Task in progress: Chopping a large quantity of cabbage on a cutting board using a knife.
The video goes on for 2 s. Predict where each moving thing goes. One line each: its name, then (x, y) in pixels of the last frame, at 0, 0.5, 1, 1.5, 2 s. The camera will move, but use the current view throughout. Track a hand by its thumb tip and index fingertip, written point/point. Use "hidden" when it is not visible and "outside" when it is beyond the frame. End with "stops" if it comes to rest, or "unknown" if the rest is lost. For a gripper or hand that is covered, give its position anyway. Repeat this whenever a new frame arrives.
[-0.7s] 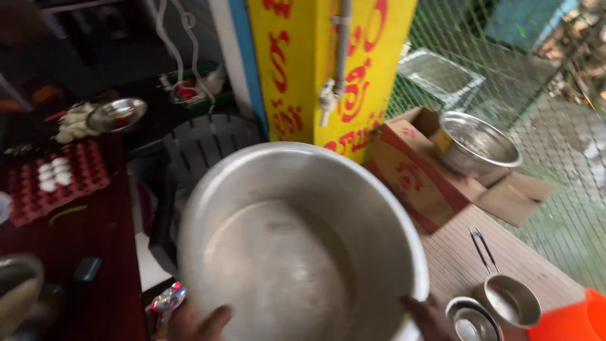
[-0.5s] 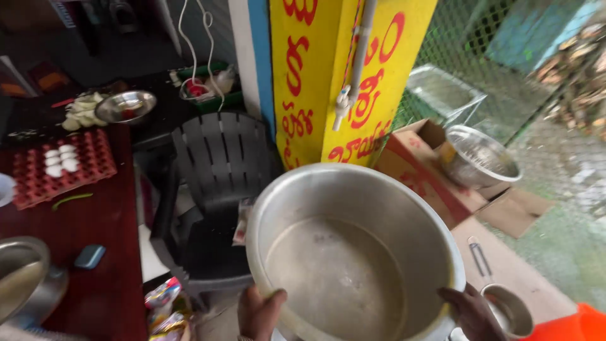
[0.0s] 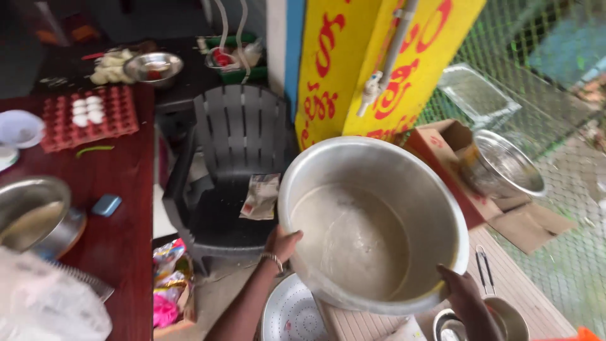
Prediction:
large aluminium pot: (371, 225) (399, 221) (405, 199) (394, 211) (382, 204)
white plastic tap handle: (373, 85) (373, 85) (423, 63) (385, 77) (361, 80)
right hand: (443, 267)/(441, 269) (482, 80)/(488, 75) (401, 66)/(416, 60) (416, 90)/(404, 81) (394, 88)/(383, 83)

